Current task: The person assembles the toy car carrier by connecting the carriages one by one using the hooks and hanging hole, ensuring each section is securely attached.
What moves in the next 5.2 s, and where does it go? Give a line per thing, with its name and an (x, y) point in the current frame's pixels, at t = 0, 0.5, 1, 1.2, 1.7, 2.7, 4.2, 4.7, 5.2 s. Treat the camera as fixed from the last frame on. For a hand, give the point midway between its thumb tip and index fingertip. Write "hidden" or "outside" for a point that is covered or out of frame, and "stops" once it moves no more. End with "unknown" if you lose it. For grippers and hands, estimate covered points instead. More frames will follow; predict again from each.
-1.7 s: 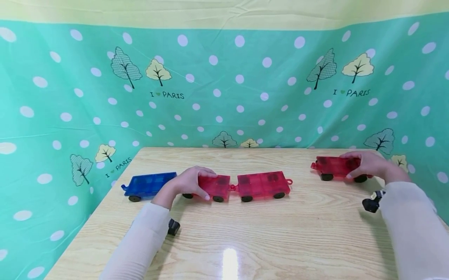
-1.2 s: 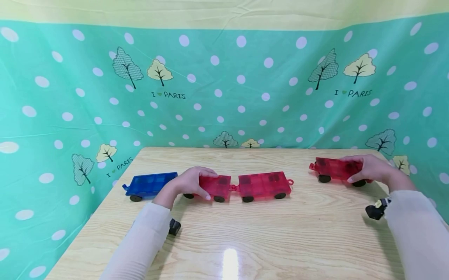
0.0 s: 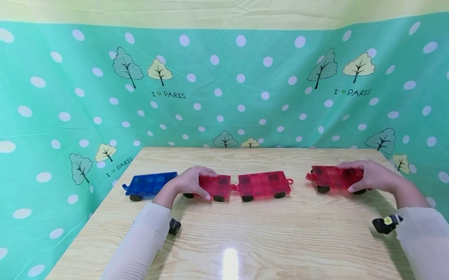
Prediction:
red toy carriage: (337, 178) (335, 184) (334, 187) (334, 188) (329, 187) stops
left hand: (212, 188) (212, 188) (212, 189) (212, 189) (212, 183) (223, 173) (268, 182) (271, 186) (272, 187)
right hand: (341, 181) (340, 187) (339, 191) (338, 191) (332, 190) stops

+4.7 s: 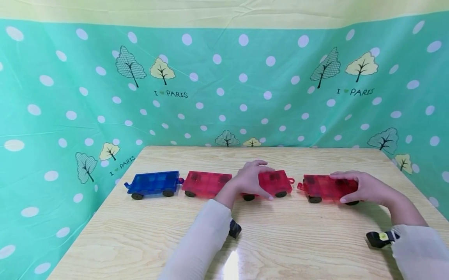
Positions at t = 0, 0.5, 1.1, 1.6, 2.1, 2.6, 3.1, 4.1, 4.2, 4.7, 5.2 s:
left hand: (273, 185) (274, 186) (273, 187) (274, 186) (274, 186) (275, 186) (273, 187) (270, 184) (268, 183) (257, 176) (244, 175)
right hand: (334, 191) (334, 191) (334, 190) (331, 190) (328, 190) (328, 190) (328, 190) (328, 182) (328, 180) (328, 176) (326, 175)

